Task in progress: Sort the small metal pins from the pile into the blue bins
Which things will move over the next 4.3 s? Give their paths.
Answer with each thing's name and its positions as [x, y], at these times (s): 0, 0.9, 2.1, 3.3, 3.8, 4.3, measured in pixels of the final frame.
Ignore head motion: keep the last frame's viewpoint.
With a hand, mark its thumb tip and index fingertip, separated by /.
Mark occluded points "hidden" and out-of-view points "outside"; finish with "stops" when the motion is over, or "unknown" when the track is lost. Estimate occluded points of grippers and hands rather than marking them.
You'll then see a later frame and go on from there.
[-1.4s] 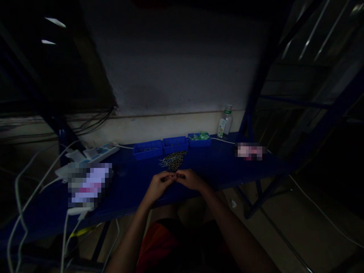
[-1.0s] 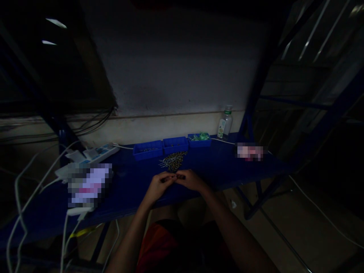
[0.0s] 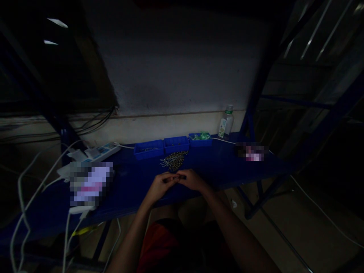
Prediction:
left hand: [178, 180]/[180, 177] [174, 175]/[175, 175] [173, 177]/[175, 176] [155, 150]/[152, 149] [161, 168]/[163, 166] [163, 165]/[163, 165]
right hand: [176, 180]/[177, 182] [179, 174]/[178, 175] stops

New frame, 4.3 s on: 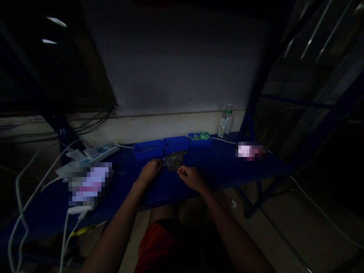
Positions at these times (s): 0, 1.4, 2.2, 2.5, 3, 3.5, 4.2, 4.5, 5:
small metal pin: [163, 163] [174, 171] [174, 176] stops
left hand: [162, 165]/[163, 165] [172, 174]/[173, 173] stops

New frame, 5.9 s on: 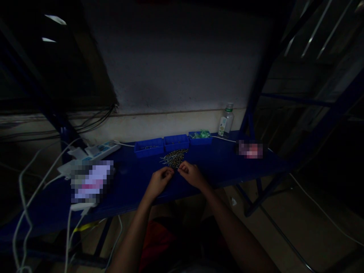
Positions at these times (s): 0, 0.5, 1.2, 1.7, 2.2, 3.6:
right hand: [180, 170]/[179, 169] [177, 175]/[177, 174] [178, 173]/[175, 170] [178, 171]/[177, 172] stops

